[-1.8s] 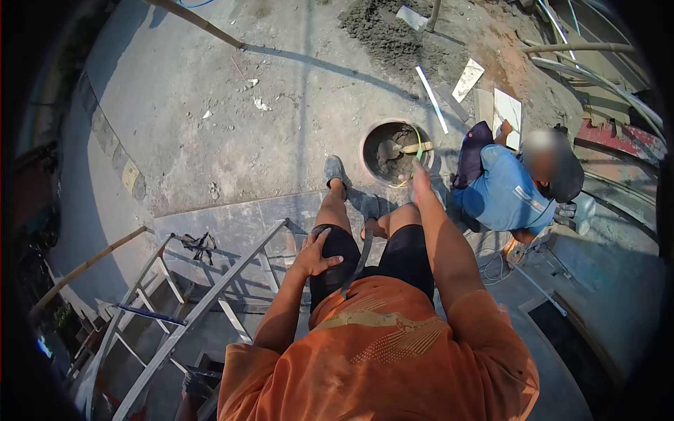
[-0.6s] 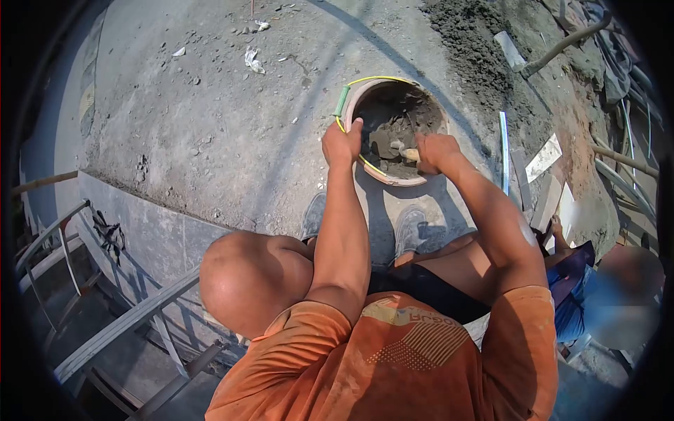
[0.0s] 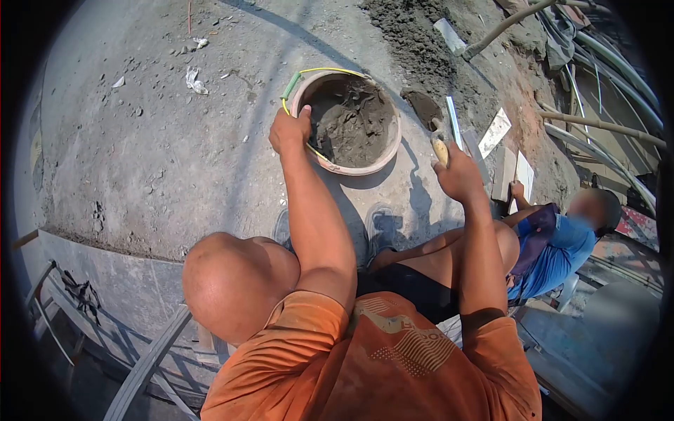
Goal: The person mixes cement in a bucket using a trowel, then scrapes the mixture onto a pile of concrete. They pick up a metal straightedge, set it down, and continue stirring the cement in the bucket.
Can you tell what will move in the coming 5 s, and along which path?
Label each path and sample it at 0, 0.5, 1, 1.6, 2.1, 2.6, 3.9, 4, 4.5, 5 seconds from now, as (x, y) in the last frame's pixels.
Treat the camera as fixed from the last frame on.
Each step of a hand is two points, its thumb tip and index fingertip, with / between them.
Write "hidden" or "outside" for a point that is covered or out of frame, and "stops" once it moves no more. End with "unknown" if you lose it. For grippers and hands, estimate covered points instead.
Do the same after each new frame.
pink cement bucket with yellow and green handle: (347, 122) (343, 124) (349, 124) (365, 128) (351, 129) hidden (345, 130) (348, 129) (366, 137) (345, 128)
trowel with wooden handle: (434, 126) (410, 124) (405, 123) (405, 118) (426, 115) (396, 131) (403, 139) (399, 137) (416, 124) (434, 111)
left hand: (307, 108)/(290, 116) (298, 107)/(290, 117) (310, 105)/(303, 113) (351, 115)/(341, 113) (313, 120)/(305, 123) unknown
right hand: (435, 162)/(446, 148) (412, 156)/(421, 136) (406, 155)/(416, 134) (398, 137)/(404, 131) (425, 125)/(418, 126) (403, 136)/(395, 143) (394, 167)/(408, 149) (390, 167)/(405, 148) (407, 142)/(410, 141) (435, 144)/(434, 129)

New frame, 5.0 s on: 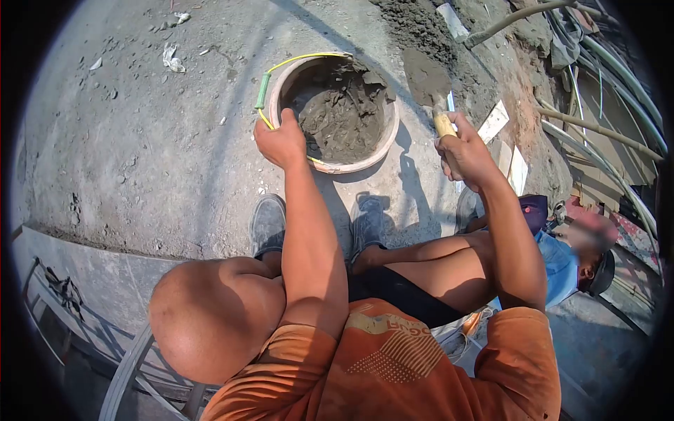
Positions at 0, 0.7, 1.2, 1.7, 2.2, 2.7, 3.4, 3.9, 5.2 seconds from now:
trowel with wooden handle: (437, 101) (449, 123) (407, 161) (403, 154) (392, 165) (403, 188) (399, 168) (397, 167) (391, 161)
metal straightedge: (451, 103) (451, 103) (459, 126) (455, 167) (434, 195) (432, 189) (427, 192) (425, 179) (411, 176)
left hand: (288, 113)/(273, 115) (456, 157)/(448, 144) (410, 181)/(401, 181) (407, 175)/(398, 175) (394, 185)/(385, 181) (406, 205)/(394, 202) (401, 187)/(389, 183) (397, 187)/(385, 183) (397, 178)/(386, 178)
right hand: (438, 140)/(437, 123) (446, 156)/(439, 133) (453, 162)/(464, 157) (447, 196)/(451, 183) (433, 246)/(432, 231) (429, 238)/(429, 223) (423, 241)/(424, 228) (419, 233)/(422, 220) (412, 229)/(414, 215)

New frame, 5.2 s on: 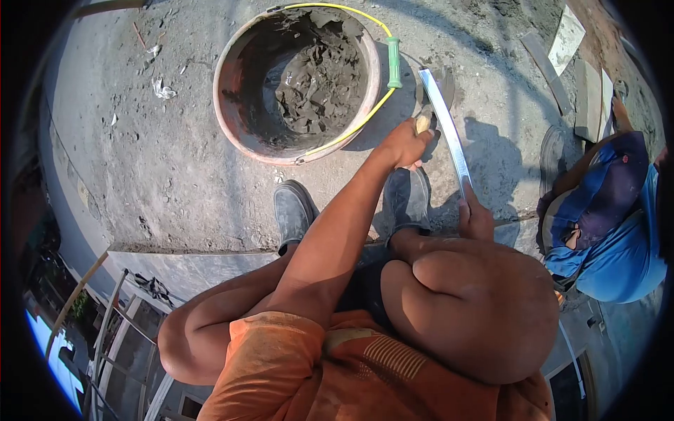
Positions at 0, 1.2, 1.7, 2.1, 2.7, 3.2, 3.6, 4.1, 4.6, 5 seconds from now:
trowel with wooden handle: (423, 107) (419, 108) (419, 109) (423, 111) (430, 106) (425, 104) (422, 101) (424, 101) (414, 106) (406, 107)
metal straightedge: (449, 129) (449, 147) (446, 128) (454, 144) (458, 120) (459, 134) (453, 136) (461, 126) (454, 156) (455, 143)
left hand: (433, 132)/(423, 132) (418, 132)/(402, 122) (421, 133)/(406, 124) (428, 138)/(409, 130) (440, 131)/(420, 128) (438, 132)/(419, 129) (433, 127)/(411, 120) (432, 129)/(412, 124) (403, 109)/(422, 117) (393, 114)/(405, 131)
right hand: (466, 202)/(470, 180) (461, 221)/(464, 200) (463, 208)/(467, 185) (467, 226)/(470, 206) (464, 188)/(468, 167) (468, 195)/(473, 173) (471, 191)/(474, 165) (477, 197)/(480, 172) (476, 229)/(476, 207) (479, 215)/(476, 194)

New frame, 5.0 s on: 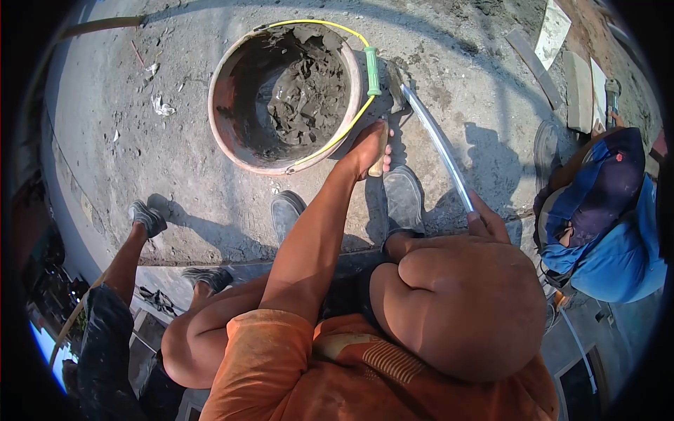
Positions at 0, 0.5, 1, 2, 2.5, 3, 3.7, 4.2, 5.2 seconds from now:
pink cement bucket with yellow and green handle: (284, 98) (284, 98) (284, 98) (284, 98) (284, 98) (284, 98) (314, 89) (330, 88) (360, 97)
trowel with wooden handle: (392, 114) (390, 116) (382, 111) (385, 128) (463, 108) (461, 112) (381, 44) (400, 32) (406, 75)
metal straightedge: (441, 145) (437, 134) (439, 138) (416, 130) (463, 135) (471, 106) (472, 116) stops
left hand: (379, 121)/(393, 137) (379, 121)/(390, 140) (373, 117)/(381, 137) (376, 134)/(387, 151) (440, 150)/(434, 128) (373, 56)/(351, 27) (222, 85)/(231, 100) (244, 54)/(246, 72) (362, 29)/(333, 46)
right hand: (469, 214)/(465, 194) (473, 211)/(467, 187) (476, 210)/(468, 186) (446, 190)/(440, 164) (450, 145)/(442, 127) (452, 142)/(448, 130) (450, 83)/(443, 59) (435, 57)/(429, 50) (432, 102)/(424, 91)

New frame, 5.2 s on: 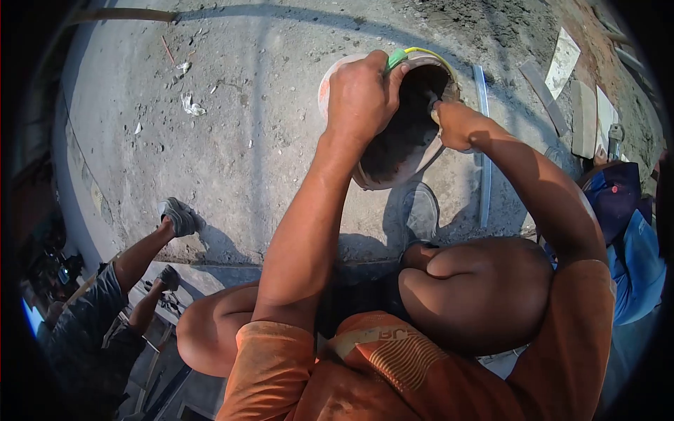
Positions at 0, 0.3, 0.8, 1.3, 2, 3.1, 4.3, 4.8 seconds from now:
pink cement bucket with yellow and green handle: (395, 121) (395, 122) (384, 122) (384, 117) (369, 118) (392, 111) (376, 115) (371, 115)
trowel with wooden handle: (433, 103) (425, 136) (392, 168) (388, 173) (515, 13) (396, 70) (393, 108) (380, 138)
left hand: (410, 66)/(383, 77) (400, 70)/(374, 79) (355, 73)/(343, 87) (343, 70)/(335, 87) (299, 80)/(298, 99) (364, 63)/(348, 77) (332, 95)/(323, 84) (327, 95)/(318, 81)
right hand: (454, 129)/(447, 118) (439, 162)/(431, 154) (399, 193)/(387, 184) (404, 205)/(389, 193) (506, 46)/(511, 15) (418, 94)/(412, 84) (411, 146)/(396, 116) (397, 167)/(385, 153)

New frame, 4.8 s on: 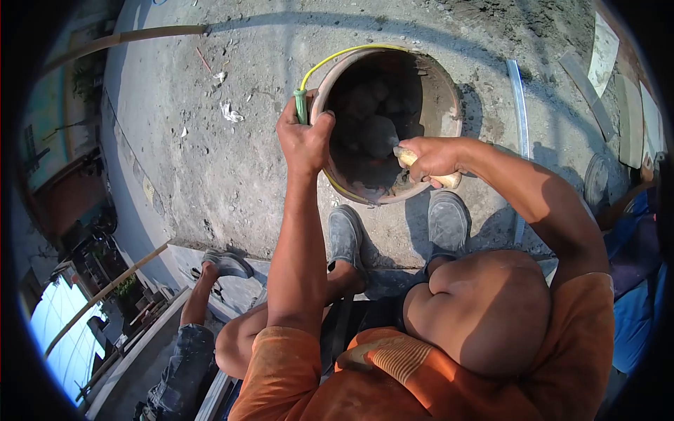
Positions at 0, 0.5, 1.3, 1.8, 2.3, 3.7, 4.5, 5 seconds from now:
pink cement bucket with yellow and green handle: (386, 125) (374, 123) (386, 126) (384, 126) (385, 127) (394, 131) (395, 129) (403, 129)
trowel with wooden handle: (396, 149) (436, 117) (411, 130) (396, 146) (387, 156) (407, 170) outside outside
left hand: (328, 113)/(321, 98) (317, 113)/(311, 97) (337, 120)/(331, 104) (330, 126)/(321, 109) (338, 120)/(329, 101) (323, 104)/(330, 99) (323, 107)/(330, 101) (339, 103)/(343, 97)
right hand: (412, 180)/(403, 164) (454, 150)/(442, 126) (430, 160)/(418, 132) (412, 170)/(406, 152) (399, 186)/(396, 173) (425, 210)/(416, 189) outside outside

